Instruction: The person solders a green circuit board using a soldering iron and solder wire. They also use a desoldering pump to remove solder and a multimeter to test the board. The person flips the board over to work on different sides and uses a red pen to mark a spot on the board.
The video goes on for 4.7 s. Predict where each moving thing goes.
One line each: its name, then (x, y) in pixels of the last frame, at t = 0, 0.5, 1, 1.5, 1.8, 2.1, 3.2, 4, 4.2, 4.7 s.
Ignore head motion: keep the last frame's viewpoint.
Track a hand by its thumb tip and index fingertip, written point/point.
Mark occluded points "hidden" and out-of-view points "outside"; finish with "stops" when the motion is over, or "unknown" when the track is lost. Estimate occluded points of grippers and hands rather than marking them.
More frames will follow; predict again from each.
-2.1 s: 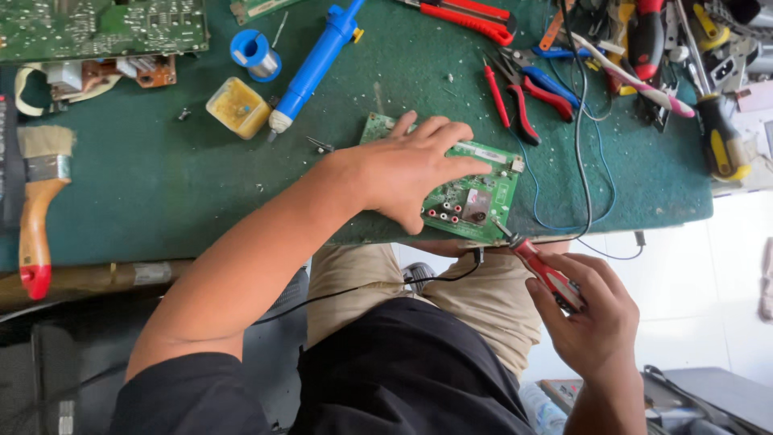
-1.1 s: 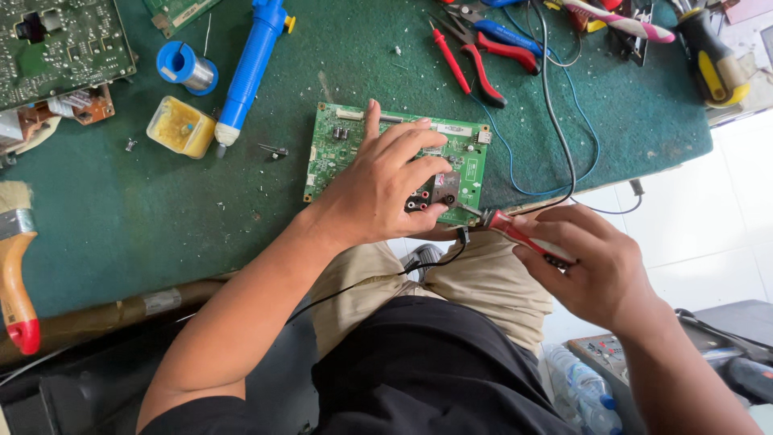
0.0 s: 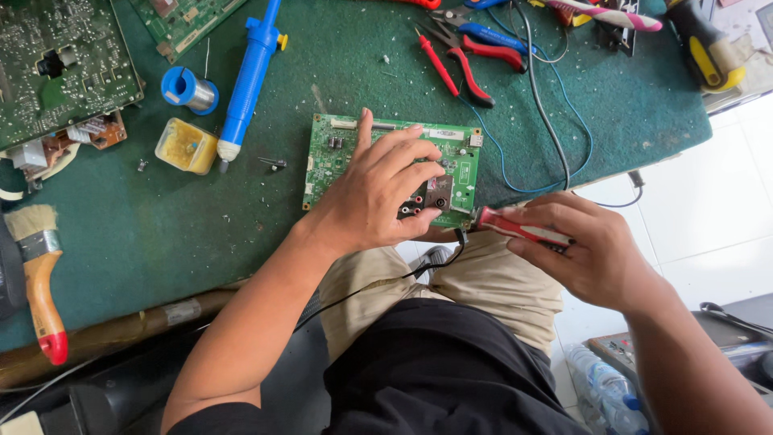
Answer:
green circuit board with white handwritten label: (393, 170) (382, 145) (352, 123) (349, 122) (347, 121) (347, 118) (346, 115) (326, 55) (263, 64) (222, 17)
red and white screwdriver: (516, 228) (526, 243) (466, 180) (451, 157) (454, 155) (457, 152) (459, 143) (531, 83) (431, 88) hidden
left hand: (436, 213)/(435, 178) (436, 166)/(419, 134) (413, 135)/(389, 93) (392, 156)/(386, 93) (392, 156)/(386, 93) (386, 155)/(387, 98) (385, 154)/(392, 100) (350, 124)/(335, 31) (257, 110)/outside (162, 13)/outside
right hand: (513, 247)/(511, 221) (523, 258)/(529, 228) (472, 193)/(466, 168) (459, 174)/(453, 149) (462, 171)/(454, 147) (456, 169)/(449, 143) (456, 162)/(450, 133) (514, 118)/(515, 80) (428, 115)/(408, 78) (206, 94)/outside

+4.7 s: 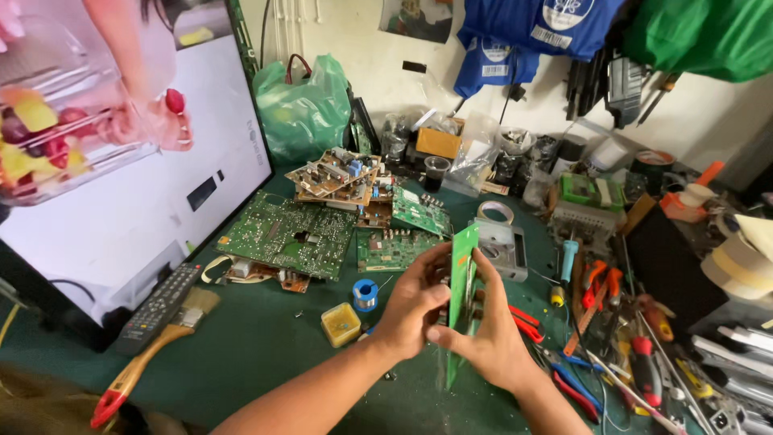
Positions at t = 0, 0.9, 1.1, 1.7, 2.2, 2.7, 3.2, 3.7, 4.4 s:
green circuit board with white handwritten label: (460, 302) (468, 308) (462, 308) (460, 310) (452, 310) (455, 311) (454, 311) (466, 313) (473, 326)
left hand: (446, 290)/(452, 248) (421, 304)/(438, 283) (415, 304)/(434, 285) (413, 309)/(432, 291) (416, 306)/(433, 288) (412, 314)/(426, 294) (414, 315)/(429, 298) (426, 329)/(446, 292) (452, 337)/(458, 301)
right hand: (431, 327)/(474, 250) (444, 369)/(486, 282) (443, 368)/(481, 285) (444, 365)/(486, 285) (440, 374)/(480, 289) (443, 368)/(485, 287) (440, 376)/(477, 289) (444, 380)/(486, 285) (449, 362)/(486, 280)

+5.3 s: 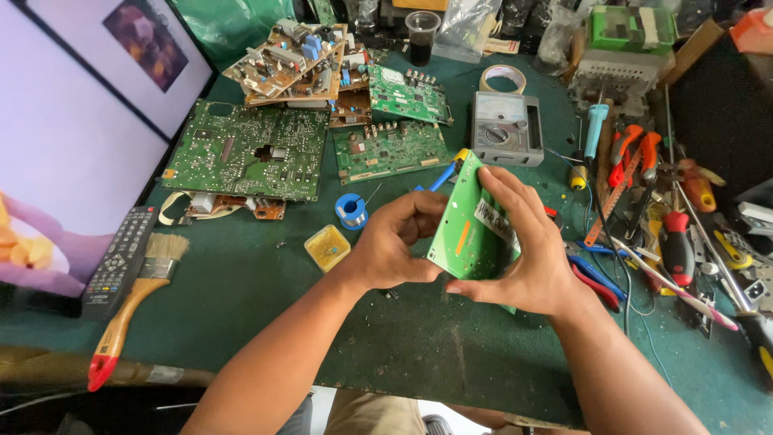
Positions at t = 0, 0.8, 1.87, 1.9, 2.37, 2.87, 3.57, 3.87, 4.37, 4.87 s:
green circuit board with white handwritten label: (478, 230) (483, 234) (490, 244) (489, 242) (480, 241) (463, 266) (445, 285) stops
light blue soldering iron: (597, 117) (597, 117) (597, 117) (597, 117) (639, 73) (651, 156) (497, 337) (487, 333) stops
left hand: (447, 265)/(449, 215) (448, 274)/(456, 226) (454, 272)/(459, 220) (455, 272)/(461, 221) (442, 259)/(454, 213) (422, 272)/(450, 233) (407, 286)/(431, 256) stops
right hand: (451, 292)/(484, 174) (459, 303)/(486, 179) (608, 127)/(621, 123) (606, 129)/(619, 125) (650, 79)/(662, 78) outside/(727, 339) (541, 360)/(544, 342) (528, 355)/(527, 341) stops

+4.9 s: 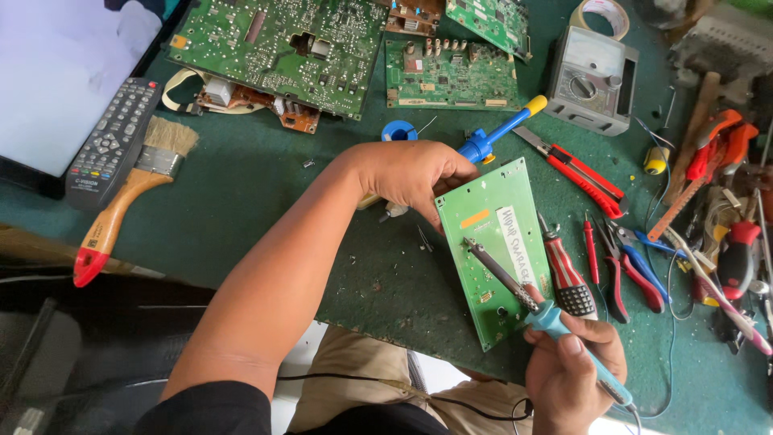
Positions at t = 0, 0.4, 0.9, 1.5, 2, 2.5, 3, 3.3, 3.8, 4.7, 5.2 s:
green circuit board with white handwritten label: (494, 251) (493, 251) (496, 252) (497, 255) (498, 254) (501, 254) (502, 257) (501, 255) (501, 255) (532, 262) (563, 239)
light blue soldering iron: (546, 318) (545, 317) (548, 316) (550, 317) (550, 316) (551, 316) (555, 318) (553, 316) (554, 317) (649, 268) (657, 247)
left hand: (452, 241)/(481, 215) (454, 239)/(478, 214) (455, 241)/(485, 213) (454, 245)/(489, 215) (455, 238)/(486, 218) (454, 230)/(489, 218) (461, 240)/(489, 223) (458, 233)/(475, 225) (462, 237)/(490, 222) (488, 246)/(522, 212) (510, 239)/(535, 197)
right hand: (570, 340)/(565, 328) (568, 338)/(565, 327) (571, 337)/(567, 328) (572, 337)/(567, 324) (573, 336)/(570, 321) (574, 335)/(569, 319) (577, 337)/(576, 323) (574, 335)/(572, 323) (576, 336)/(574, 323) (511, 341)/(610, 282) (502, 292)/(615, 268)

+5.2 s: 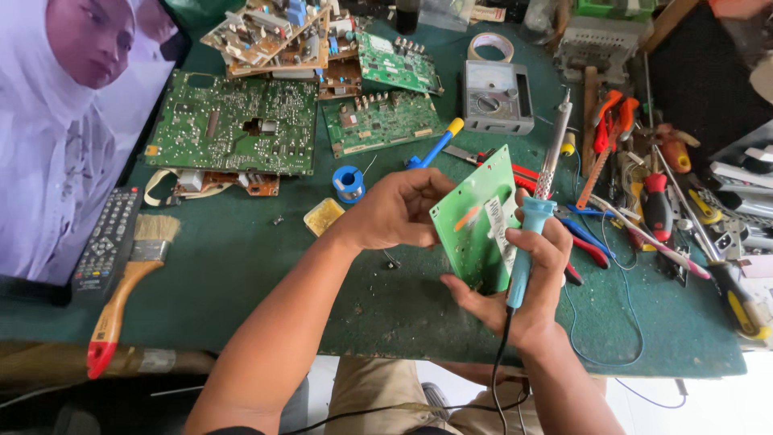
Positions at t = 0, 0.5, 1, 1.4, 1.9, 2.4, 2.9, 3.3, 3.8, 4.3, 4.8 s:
green circuit board with white handwritten label: (481, 226) (462, 180) (485, 177) (483, 181) (482, 183) (481, 185) (468, 192) (475, 270) (477, 273) (476, 269) (477, 275)
light blue soldering iron: (537, 211) (514, 149) (528, 166) (514, 169) (510, 168) (510, 165) (490, 159) (525, 235) (533, 312) (521, 318) (519, 317)
left hand: (443, 238)/(454, 199) (424, 214)/(436, 164) (427, 217)/(433, 163) (422, 221)/(430, 173) (424, 223)/(429, 177) (429, 222)/(439, 171) (404, 173)/(423, 166) (427, 228)/(433, 225) (418, 241)/(432, 227) (423, 247)/(435, 221) (421, 215)/(426, 195)
right hand: (448, 282)/(518, 236) (458, 254)/(503, 186) (465, 246)/(512, 198) (465, 243)/(503, 200) (464, 247)/(501, 200) (463, 256)/(501, 197) (453, 254)/(479, 187) (491, 315)/(515, 257) (548, 319)/(557, 312) (538, 327)/(540, 321) (538, 324)/(541, 320)

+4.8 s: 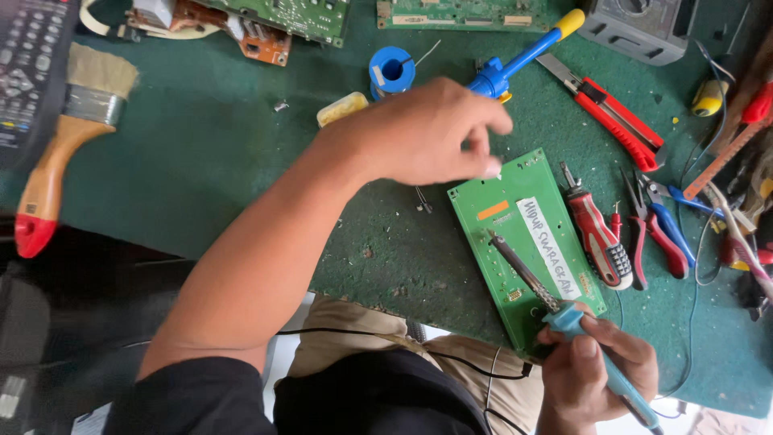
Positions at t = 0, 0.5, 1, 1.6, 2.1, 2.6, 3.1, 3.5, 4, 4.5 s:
blue spool of solder wire: (391, 73) (398, 74) (465, 184) (463, 212) (464, 215) (467, 219) (468, 220) (429, 102) (375, 76) (373, 88)
left hand: (490, 160)/(503, 130) (400, 83)/(413, 47) (478, 215)/(497, 186) (455, 231)/(492, 208) (456, 234)/(493, 209) (457, 235)/(496, 210) (457, 234)/(496, 209) (450, 125)/(455, 79) (389, 97)/(383, 37) (443, 246)/(484, 174)

